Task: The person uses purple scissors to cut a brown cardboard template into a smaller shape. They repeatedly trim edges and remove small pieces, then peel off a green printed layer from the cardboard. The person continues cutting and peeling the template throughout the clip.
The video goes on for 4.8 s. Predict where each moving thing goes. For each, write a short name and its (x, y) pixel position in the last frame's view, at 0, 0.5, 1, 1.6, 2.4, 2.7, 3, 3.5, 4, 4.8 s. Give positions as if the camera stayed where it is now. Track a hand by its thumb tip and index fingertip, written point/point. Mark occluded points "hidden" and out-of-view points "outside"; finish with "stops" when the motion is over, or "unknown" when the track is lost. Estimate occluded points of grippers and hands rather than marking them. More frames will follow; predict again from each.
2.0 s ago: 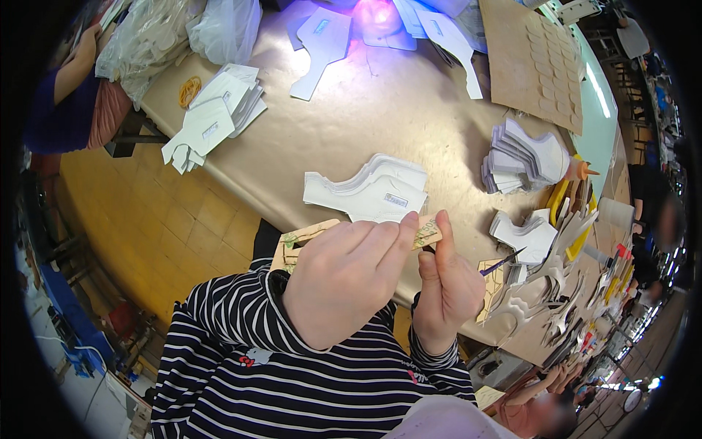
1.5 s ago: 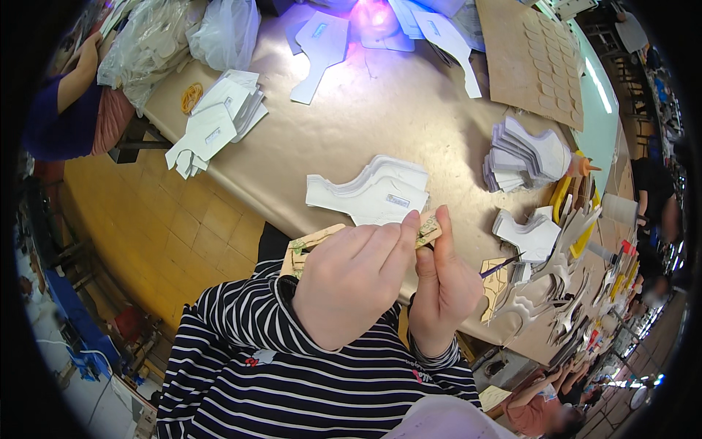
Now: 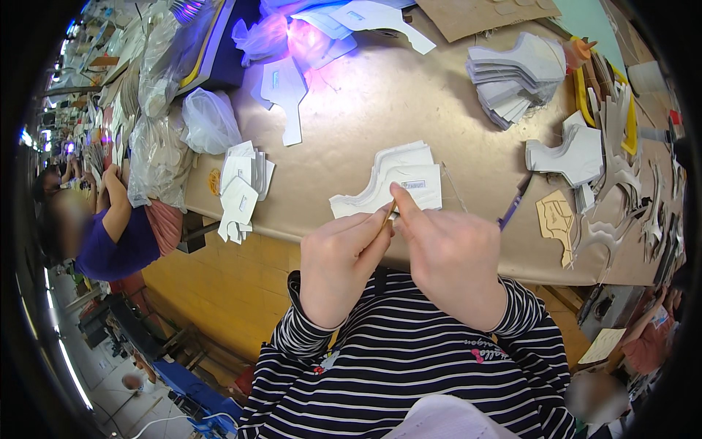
brown cardboard template with green print: (389, 212) (385, 199) (382, 212) (394, 207) (395, 193) (397, 192) (388, 185) (381, 200) (379, 208) (373, 208)
purple scissors: (507, 216) (518, 227) (501, 231) (503, 227) (484, 245) (483, 249) (483, 240) (492, 234) (495, 236) (493, 228)
left hand: (385, 227)/(387, 212) (376, 217)/(381, 206) (387, 218)/(393, 218) (382, 221)/(387, 198) (377, 214)/(379, 187) (378, 212)/(380, 184) (372, 207)/(374, 184) (369, 216)/(372, 200) (368, 220)/(369, 211) (363, 219)/(363, 208)
right hand: (412, 223)/(396, 186) (414, 215)/(410, 180) (405, 224)/(404, 226) (401, 228)/(407, 229) (399, 218)/(398, 215) (400, 215)/(399, 212) (399, 207)/(397, 191) (392, 221)/(382, 182) (393, 229)/(383, 199) (391, 224)/(380, 196)

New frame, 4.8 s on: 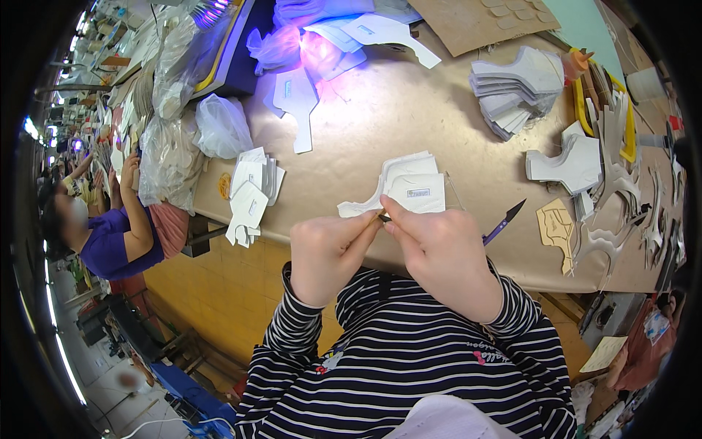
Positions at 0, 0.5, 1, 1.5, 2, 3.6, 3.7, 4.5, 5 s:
brown cardboard template with green print: (381, 213) (381, 207) (379, 217) (378, 201) (375, 216) (318, 208) (317, 206) (364, 101) (393, 87)
purple scissors: (494, 233) (491, 232) (495, 232) (485, 240) (494, 234) (509, 212) (510, 212) (495, 218) (474, 145)
left hand: (370, 224)/(371, 213) (372, 220)/(373, 207) (368, 225)/(370, 216) (373, 217)/(373, 203) (366, 228)/(365, 218) (389, 201)/(402, 193) (390, 203)/(402, 194) (388, 191)/(376, 177) (377, 144)/(372, 135)
right hand: (397, 228)/(387, 202) (395, 224)/(385, 193) (398, 232)/(386, 207) (390, 219)/(379, 190) (398, 233)/(381, 206) (424, 214)/(414, 174) (424, 215)/(414, 177) (409, 203)/(412, 194) (402, 143)/(410, 144)

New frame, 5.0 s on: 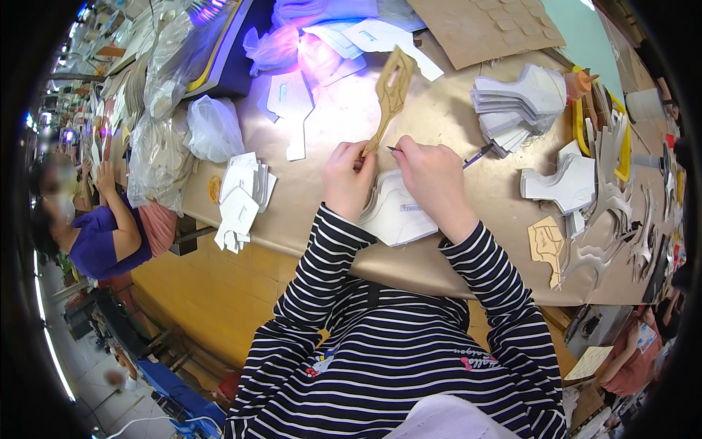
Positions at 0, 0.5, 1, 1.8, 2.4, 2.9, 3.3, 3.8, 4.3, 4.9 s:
brown cardboard template with green print: (392, 97) (382, 96) (419, 108) (449, 116) (448, 114) (450, 116) (451, 115) (444, 108) (404, 96) (416, 129)
purple scissors: (471, 160) (455, 166) (480, 215) (452, 180) (447, 171) (447, 168) (444, 174) (479, 255) (461, 234) (408, 269)
left hand: (371, 154)/(367, 145) (370, 156)/(365, 147) (395, 174)/(394, 163) (434, 180)/(428, 170) (436, 178)/(426, 181) (436, 177)/(427, 181) (437, 178)/(429, 180) (434, 173)/(426, 170) (407, 196)/(400, 187) (379, 221)/(372, 213)
right hand: (398, 155)/(406, 156) (384, 154)/(395, 156) (465, 202)/(460, 211) (458, 185)/(458, 185) (453, 180)/(452, 177) (448, 181)/(454, 184) (450, 184)/(454, 190) (470, 181)/(461, 185) (458, 206)/(441, 196) (393, 235)/(378, 234)

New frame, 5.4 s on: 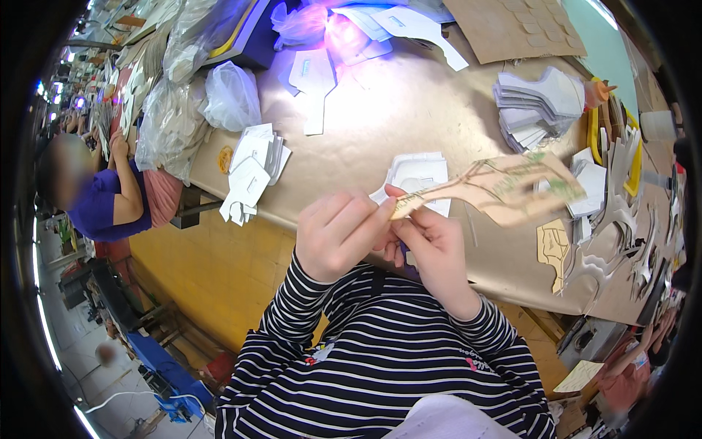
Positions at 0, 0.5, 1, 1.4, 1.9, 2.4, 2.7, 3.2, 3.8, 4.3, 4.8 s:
brown cardboard template with green print: (499, 189) (511, 228) (512, 201) (529, 192) (529, 206) (517, 194) (518, 192) (529, 198) (524, 164) (533, 184) (527, 177)
purple scissors: (405, 252) hidden hidden hidden hidden (510, 228) (511, 231) hidden hidden (503, 224) (505, 227)
left hand: (379, 223)/(388, 203) (409, 237)/(410, 213) (410, 242)/(413, 226) (421, 246)/(425, 230) (425, 251)/(429, 235) (410, 248)/(416, 232) (411, 245)/(416, 228) (411, 244)/(421, 229) (415, 238)/(426, 223) (419, 240)/(427, 229) (422, 245)/(430, 230)
right hand: (397, 219)/(382, 193) (429, 239)/(407, 213) (427, 237)/(411, 208) (430, 245)/(421, 225) (440, 248)/(427, 231) (450, 253)/(429, 240) (446, 250)/(425, 239) (441, 255)/(422, 238) (437, 246)/(422, 232) (440, 248)/(432, 244) (442, 245)/(424, 227)

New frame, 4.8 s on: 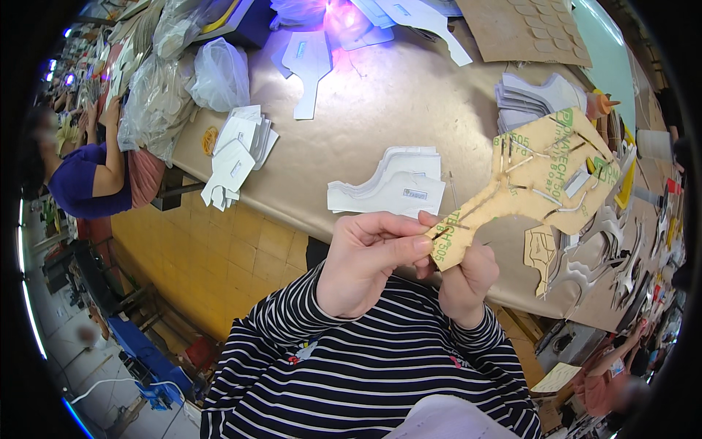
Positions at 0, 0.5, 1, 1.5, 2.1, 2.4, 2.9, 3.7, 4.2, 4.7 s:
brown cardboard template with green print: (529, 183) (515, 177) (525, 178) (524, 170) (530, 200) (535, 194) (527, 186) (463, 144) (427, 117) (433, 119)
purple scissors: (499, 230) (500, 232) (489, 229) (491, 234) (487, 237) (485, 238) (493, 232) (505, 223) (503, 229) (497, 222)
left hand: (414, 245)/(424, 229) (400, 224)/(408, 215) (408, 231)/(417, 220) (405, 244)/(415, 230) (405, 243)/(414, 235) (412, 242)/(422, 233) (403, 245)/(413, 234) (402, 223)/(403, 208) (391, 212)/(390, 206) (386, 213)/(385, 199)
right hand: (434, 245)/(417, 225) (431, 235)/(415, 221) (433, 234)/(420, 212) (433, 239)/(423, 219) (434, 253)/(415, 237) (438, 247)/(425, 220) (440, 250)/(428, 240) (431, 216)/(423, 211) (411, 215)/(414, 218) (405, 216)/(410, 216)

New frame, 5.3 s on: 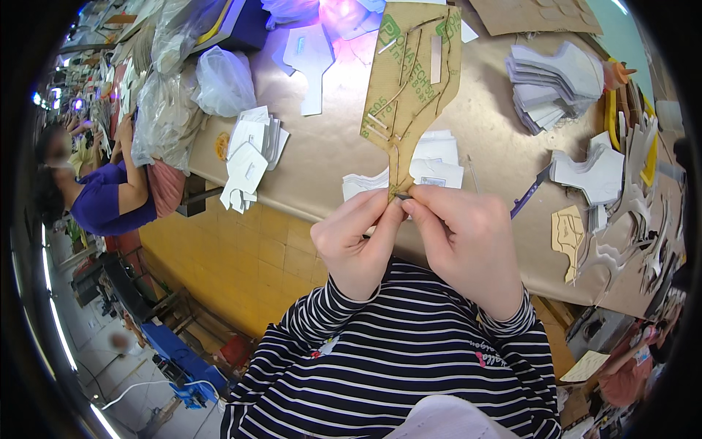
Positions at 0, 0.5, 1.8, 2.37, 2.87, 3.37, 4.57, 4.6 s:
brown cardboard template with green print: (408, 93) (413, 92) (424, 88) (409, 86) (427, 90) (414, 89) (425, 95) (424, 94)
purple scissors: (520, 202) (503, 217) (496, 223) (503, 221) (504, 216) (502, 223) (520, 206) (518, 205)
left hand: (395, 202)/(392, 184) (385, 196)/(377, 177) (383, 190)/(377, 173) (382, 191)/(375, 174) (380, 189)/(373, 175) (382, 192)/(374, 179) (408, 207)/(415, 195) (408, 207)/(415, 196)
right hand: (414, 204)/(421, 210) (403, 204)/(405, 204) (400, 192)/(400, 162) (402, 199)/(400, 161) (400, 199)/(394, 163) (402, 202)/(394, 167) (431, 210)/(421, 185) (431, 211)/(421, 186)

